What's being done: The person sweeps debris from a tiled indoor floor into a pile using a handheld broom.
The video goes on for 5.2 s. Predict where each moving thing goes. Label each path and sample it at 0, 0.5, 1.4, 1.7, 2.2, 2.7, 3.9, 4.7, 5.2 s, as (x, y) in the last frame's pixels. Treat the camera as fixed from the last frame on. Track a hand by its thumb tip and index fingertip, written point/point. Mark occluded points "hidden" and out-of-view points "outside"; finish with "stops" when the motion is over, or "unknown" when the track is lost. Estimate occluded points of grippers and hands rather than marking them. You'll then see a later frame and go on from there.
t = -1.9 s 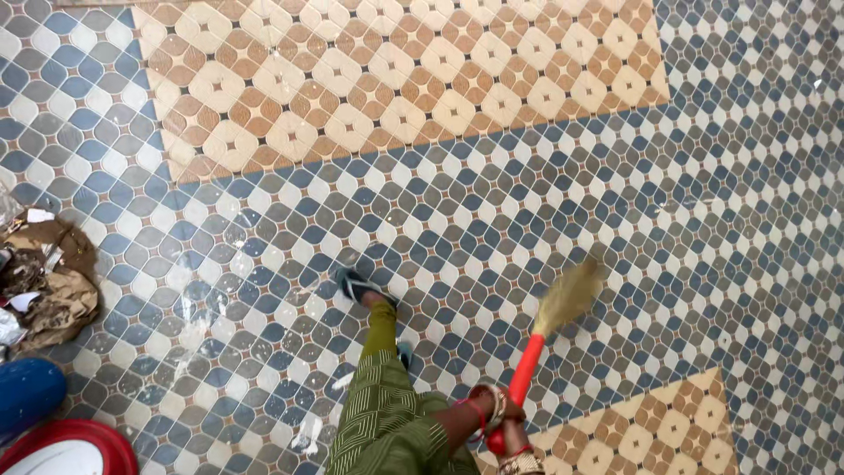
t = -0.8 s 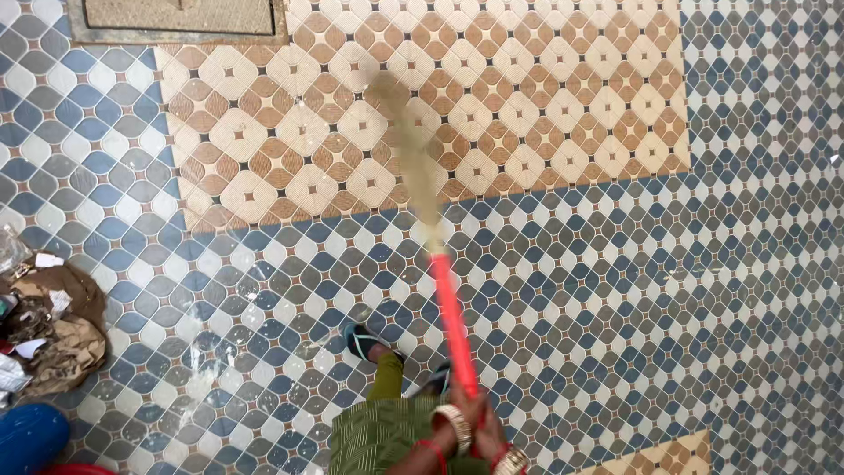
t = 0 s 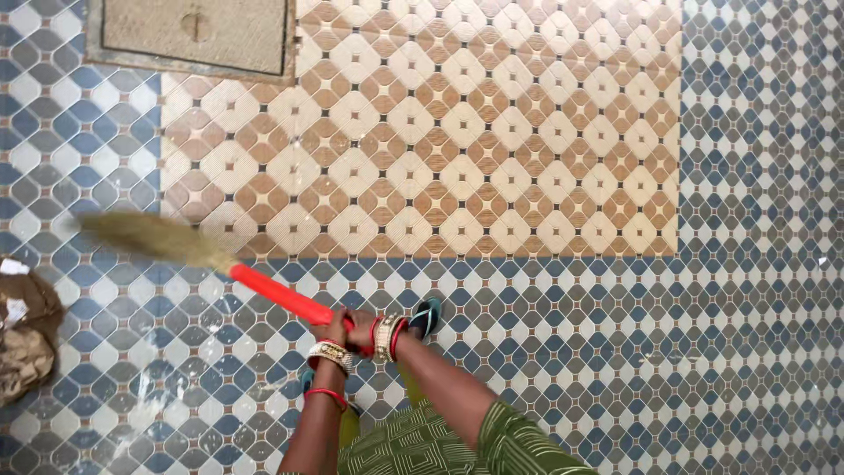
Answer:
grass broom with red handle: (229, 269) (548, 273) (430, 179) (563, 243) (346, 81) (543, 131) (574, 44) outside outside
left hand: (348, 305)/(336, 310) (521, 376)/(501, 349) (497, 302)/(461, 289) (537, 298)/(517, 286) (430, 171)/(408, 179) (514, 203)/(497, 201) (554, 101)/(532, 105) (596, 74)/(564, 65) outside
right hand: (341, 342)/(342, 334) (496, 362)/(496, 360) (478, 312)/(479, 298) (513, 291)/(514, 293) (421, 186)/(426, 177) (499, 191)/(501, 197) (535, 80)/(521, 92) (570, 66)/(575, 81) outside

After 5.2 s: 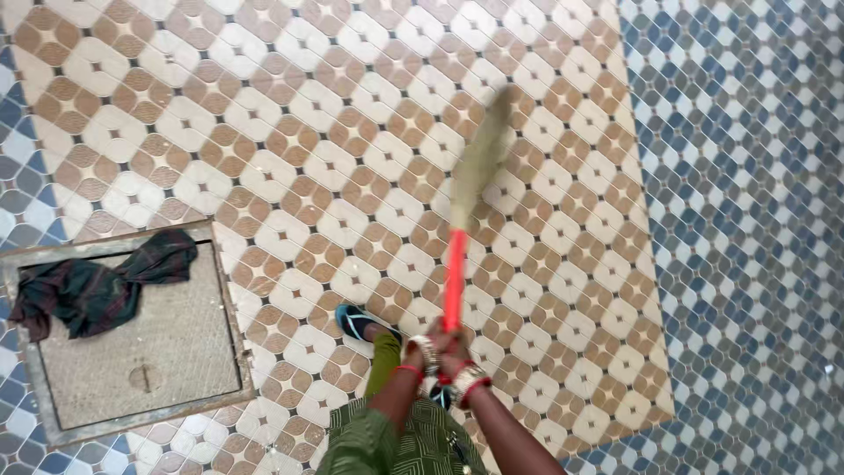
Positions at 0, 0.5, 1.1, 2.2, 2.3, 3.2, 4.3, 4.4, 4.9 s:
grass broom with red handle: (459, 228) (218, 214) (411, 169) (402, 70) (325, 67) (499, 34) outside outside outside
left hand: (459, 330)/(450, 326) (356, 293)/(336, 294) (425, 273)/(420, 282) (434, 170)/(429, 173) (395, 157)/(388, 164) (443, 106)/(437, 114) (432, 17)/(423, 30) (395, 6)/(393, 20) outside
right hand: (425, 336)/(428, 331) (345, 328)/(349, 298) (407, 275)/(411, 273) (397, 172)/(400, 179) (363, 167)/(370, 168) (439, 88)/(443, 97) (393, 10)/(405, 34) (357, 6)/(371, 25) outside

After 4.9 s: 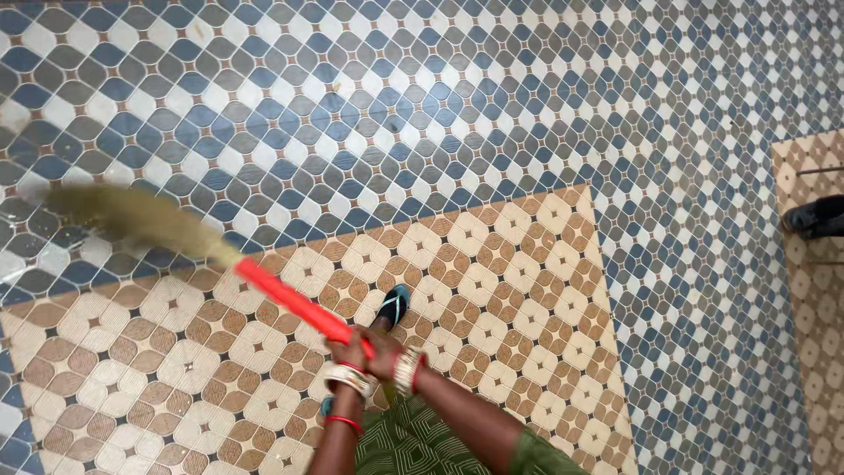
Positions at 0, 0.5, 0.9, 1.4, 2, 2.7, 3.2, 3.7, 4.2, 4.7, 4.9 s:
grass broom with red handle: (235, 261) (480, 240) (260, 182) (493, 188) (240, 69) outside (190, 41) outside outside outside outside
left hand: (360, 324)/(342, 327) (473, 322)/(455, 314) (356, 247)/(331, 257) (486, 286)/(468, 272) (314, 171)/(307, 173) (360, 114)/(350, 119) (255, 118)/(255, 126) (129, 95)/(114, 128) outside/(57, 1) outside outside
right hand: (355, 363)/(360, 333) (443, 322)/(447, 327) (346, 270)/(352, 266) (473, 286)/(471, 290) (267, 190)/(285, 179) (328, 103)/(337, 106) (185, 168)/(198, 173) (98, 108)/(86, 103) outside outside outside

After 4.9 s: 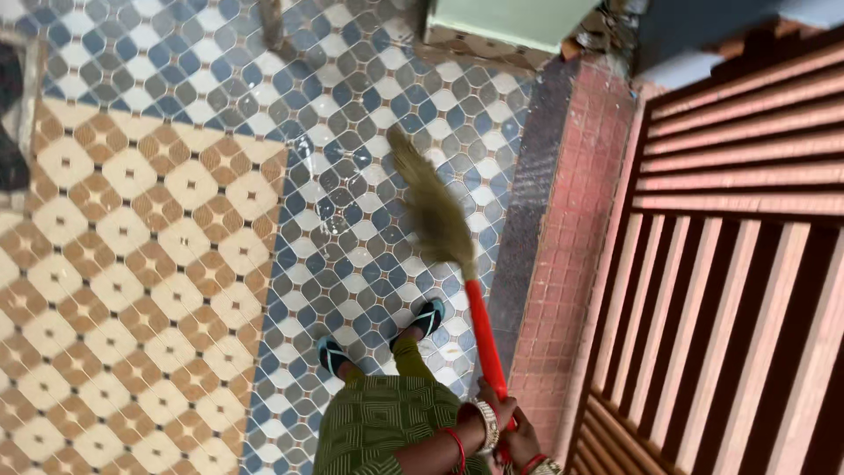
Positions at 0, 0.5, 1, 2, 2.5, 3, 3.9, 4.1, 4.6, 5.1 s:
grass broom with red handle: (471, 280) (367, 272) (201, 303) (134, 331) (136, 76) (107, 241) (33, 314) (18, 275) outside outside
left hand: (512, 399)/(484, 381) (424, 363)/(415, 352) (318, 372)/(302, 366) (243, 321)/(236, 328) (236, 135)/(235, 139) (212, 211)/(208, 227) (95, 240)/(110, 252) (71, 211)/(90, 215) (4, 240)/(13, 253) outside
right hand: (486, 430)/(495, 393) (397, 401)/(401, 373) (326, 412)/(331, 395) (258, 356)/(260, 351) (225, 162)/(229, 167) (216, 236)/(226, 238) (117, 257)/(135, 260) (84, 229)/(96, 229) (24, 261)/(36, 255) outside

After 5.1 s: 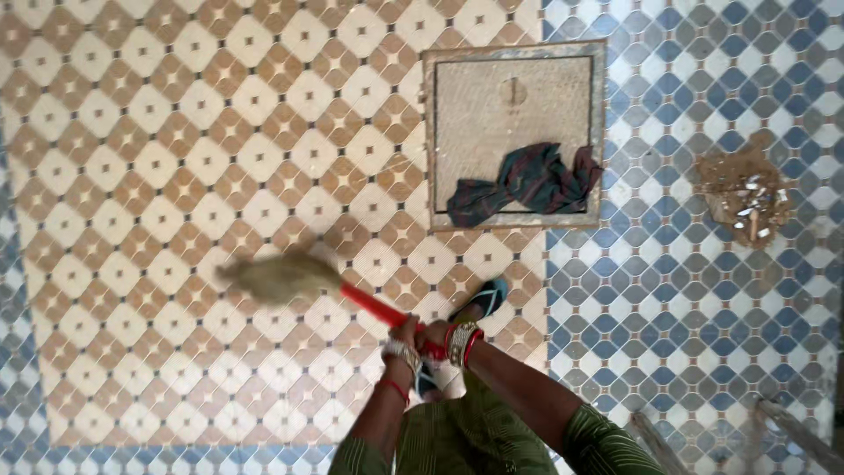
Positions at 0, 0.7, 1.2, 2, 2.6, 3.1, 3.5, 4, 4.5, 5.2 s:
grass broom with red handle: (340, 285) (666, 168) (665, 237) (649, 242) (797, 164) (841, 148) (774, 58) outside outside outside
left hand: (419, 312)/(421, 321) (618, 264)/(601, 244) (618, 352)/(600, 323) (632, 372)/(610, 336) (748, 306)/(725, 272) (801, 256)/(766, 235) (802, 198)/(772, 173) (838, 155)/(799, 143) (763, 120)/(729, 105) outside/(837, 91)
right hand: (416, 344)/(422, 350) (601, 259)/(592, 256) (599, 353)/(589, 352) (609, 388)/(602, 381) (729, 328)/(715, 316) (798, 254)/(789, 256) (779, 229)/(757, 225) (828, 161)/(819, 163) (759, 157)/(740, 151) outside

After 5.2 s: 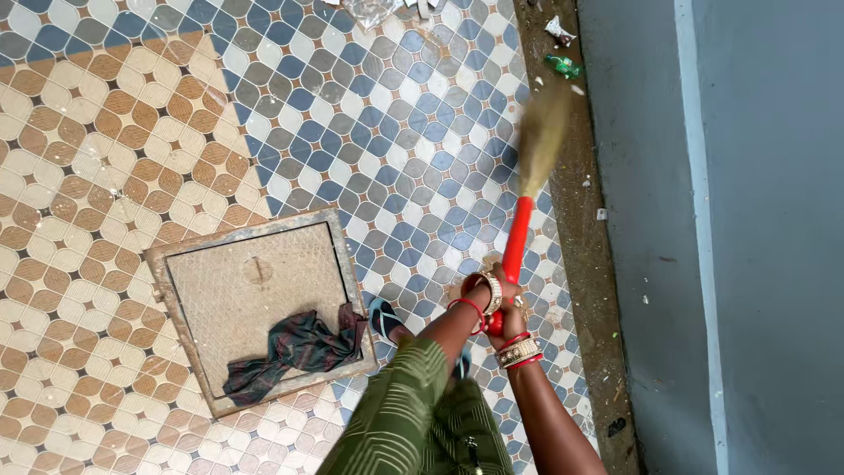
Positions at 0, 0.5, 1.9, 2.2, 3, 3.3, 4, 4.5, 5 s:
grass broom with red handle: (525, 197) (502, 226) (164, 191) (131, 166) (90, 273) (13, 248) outside outside outside
left hand: (516, 294)/(498, 276) (502, 330)/(482, 310) (304, 214)/(282, 224) (256, 167)/(256, 177) (213, 221)/(218, 234) (110, 194)/(127, 206) (204, 70)/(207, 60) (177, 91)/(172, 83) (55, 58)/(66, 76)
right hand: (498, 300)/(492, 304) (477, 344)/(474, 347) (328, 256)/(330, 259) (255, 194)/(262, 197) (247, 249)/(247, 250) (124, 216)/(129, 213) (166, 56)/(168, 68) (143, 121)/(151, 124) (57, 80)/(59, 83)

